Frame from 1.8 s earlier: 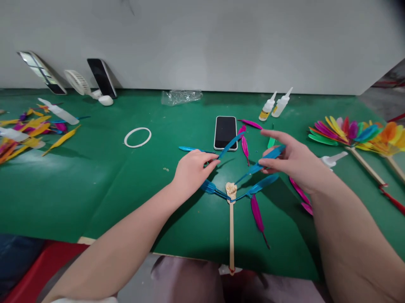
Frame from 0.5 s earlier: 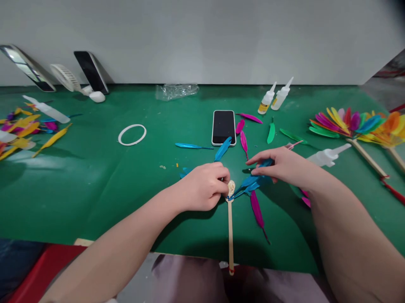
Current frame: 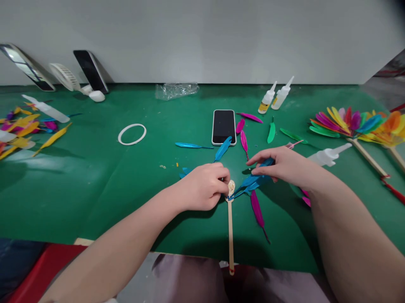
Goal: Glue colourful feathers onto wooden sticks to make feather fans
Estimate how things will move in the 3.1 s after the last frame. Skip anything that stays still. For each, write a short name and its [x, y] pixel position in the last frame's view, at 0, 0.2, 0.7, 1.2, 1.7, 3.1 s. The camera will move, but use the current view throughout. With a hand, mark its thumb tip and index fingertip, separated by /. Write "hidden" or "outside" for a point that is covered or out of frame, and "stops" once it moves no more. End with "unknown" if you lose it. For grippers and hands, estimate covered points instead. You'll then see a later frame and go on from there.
blue feather: [256, 173] [256, 174] [256, 174] [255, 176] [254, 178] [264, 175]
right hand: [251, 172]/[247, 167] [251, 174]/[247, 169] [250, 174]/[246, 168] [251, 176]/[247, 171] [251, 178]/[246, 172] [264, 142]/[261, 155]

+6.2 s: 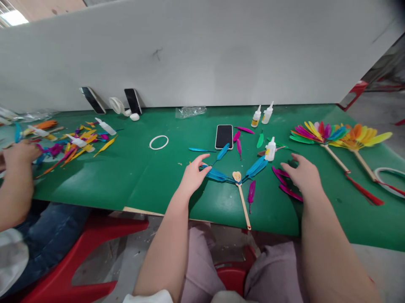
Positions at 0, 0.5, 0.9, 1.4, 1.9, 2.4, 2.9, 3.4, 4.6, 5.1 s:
white glue bottle with yellow label: [270, 151] [270, 149] [288, 142] [248, 163] [242, 170] [243, 168] [249, 159] [280, 156] [283, 164] [285, 162]
blue feather: [216, 173] [214, 175] [216, 172] [217, 176] [218, 172] [228, 165] [213, 160] [243, 224] [245, 228] [244, 230]
wooden fan stick: [243, 201] [243, 201] [243, 201] [243, 201] [243, 203] [242, 202] [243, 193] stops
left hand: [210, 167]/[209, 155] [213, 173]/[212, 158] [216, 169]/[214, 154] [214, 175]/[217, 161] [220, 171]/[220, 155] [234, 174]/[235, 168] [224, 165]/[224, 164] [242, 206]/[254, 199] [247, 210]/[256, 205] [247, 211]/[257, 208]
right hand: [283, 162]/[288, 156] [262, 147]/[272, 152] [276, 144]/[280, 150] [241, 171]/[243, 170] [237, 178]/[238, 176] [239, 176]/[238, 175] [241, 166]/[244, 165] [279, 150]/[281, 151] [274, 165]/[276, 158] [286, 148]/[286, 147]

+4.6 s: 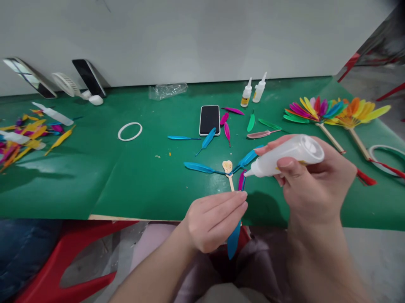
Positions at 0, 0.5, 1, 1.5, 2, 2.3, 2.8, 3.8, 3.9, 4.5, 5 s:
white glue bottle with yellow label: [288, 157] [286, 151] [274, 149] [270, 156] [271, 155] [271, 154] [263, 158] [251, 161] [252, 161] [248, 162] [246, 155]
blue feather: [234, 237] [233, 240] [228, 234] [228, 232] [214, 228] [228, 216] [215, 200] [210, 192] [210, 192] [218, 178] [207, 172]
left hand: [236, 216]/[247, 208] [236, 218]/[248, 212] [229, 219]/[246, 209] [226, 218]/[246, 205] [225, 203]/[238, 194] [224, 189]/[232, 182] [222, 178]/[230, 178] [218, 184]/[224, 176] [218, 184]/[224, 176] [217, 184]/[224, 176] [209, 178]/[215, 169]
right hand: [274, 159]/[277, 148] [289, 132]/[287, 129] [277, 145]/[274, 131] [270, 138]/[274, 146] [273, 136]/[275, 147] [275, 135]/[276, 145] [262, 143]/[266, 148] [252, 142]/[255, 152] [251, 142]/[254, 152] [250, 141]/[247, 152] [246, 159]/[248, 143]

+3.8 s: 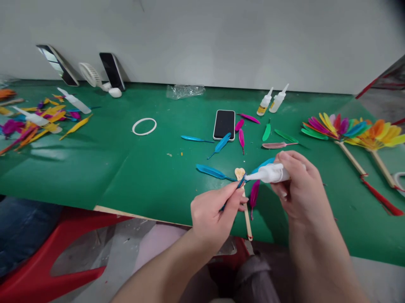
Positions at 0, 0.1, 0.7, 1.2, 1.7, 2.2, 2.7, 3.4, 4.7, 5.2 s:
white glue bottle with yellow label: [276, 173] [276, 173] [272, 173] [271, 166] [272, 167] [284, 163] [292, 169] [308, 167] hidden hidden
blue feather: [229, 200] [229, 200] [239, 187] [229, 179] [230, 178] [230, 176] [230, 175] [230, 175] [219, 194] [220, 197]
left hand: [238, 192]/[246, 184] [238, 193]/[246, 185] [238, 193]/[246, 185] [230, 185]/[237, 177] [230, 184]/[236, 177] [230, 182]/[235, 177] [231, 183]/[236, 176] [231, 181]/[236, 177] [230, 182]/[235, 177] [231, 186]/[236, 179]
right hand: [280, 153]/[279, 164] [280, 153]/[278, 163] [278, 151]/[270, 163] [274, 170]/[274, 154] [275, 164]/[270, 160] [285, 166]/[277, 152] [288, 174]/[287, 154] [309, 166]/[301, 155] unknown

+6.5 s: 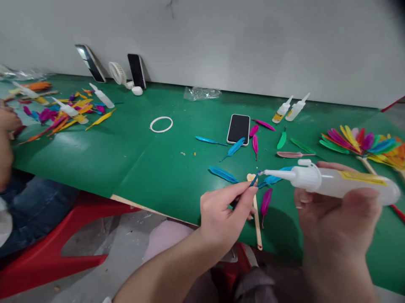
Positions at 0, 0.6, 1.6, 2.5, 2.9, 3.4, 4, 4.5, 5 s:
white glue bottle with yellow label: [339, 183] outside [396, 210] [373, 208] [369, 206] [367, 207] [377, 209] [380, 211] [394, 213]
blue feather: [238, 199] [295, 241] [333, 210] [305, 214] [313, 245] [315, 248] [315, 250] [313, 252] [315, 255]
left hand: [254, 188]/[259, 186] [329, 197]/[323, 206] [346, 217]/[337, 218] [327, 210]/[322, 210] [339, 213]/[334, 220] [347, 219]/[338, 227] [346, 219]/[339, 228] [343, 219]/[339, 228] [344, 218]/[344, 229]
right hand: [365, 189]/[323, 170] outside/[401, 188] outside/[390, 208] outside/[369, 203] outside/[366, 202] outside/[356, 197] outside/[364, 199] outside/[369, 200] outside/[378, 201]

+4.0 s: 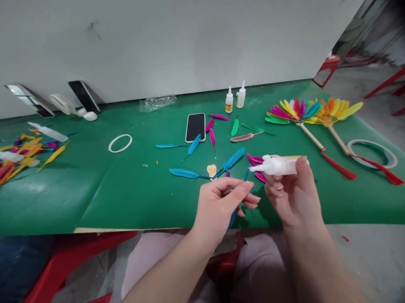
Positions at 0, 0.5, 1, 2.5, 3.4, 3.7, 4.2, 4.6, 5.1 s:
blue feather: [234, 215] [232, 217] [230, 219] [230, 220] [229, 219] [232, 211] [243, 182] [229, 220] [227, 220]
right hand: [303, 156]/[274, 160] [305, 158]/[277, 161] [310, 159]/[280, 159] [313, 161]/[282, 160] [311, 162]/[281, 160] [306, 161]/[279, 162] [302, 162]/[276, 164] [309, 160]/[277, 161] [303, 160]/[274, 163]

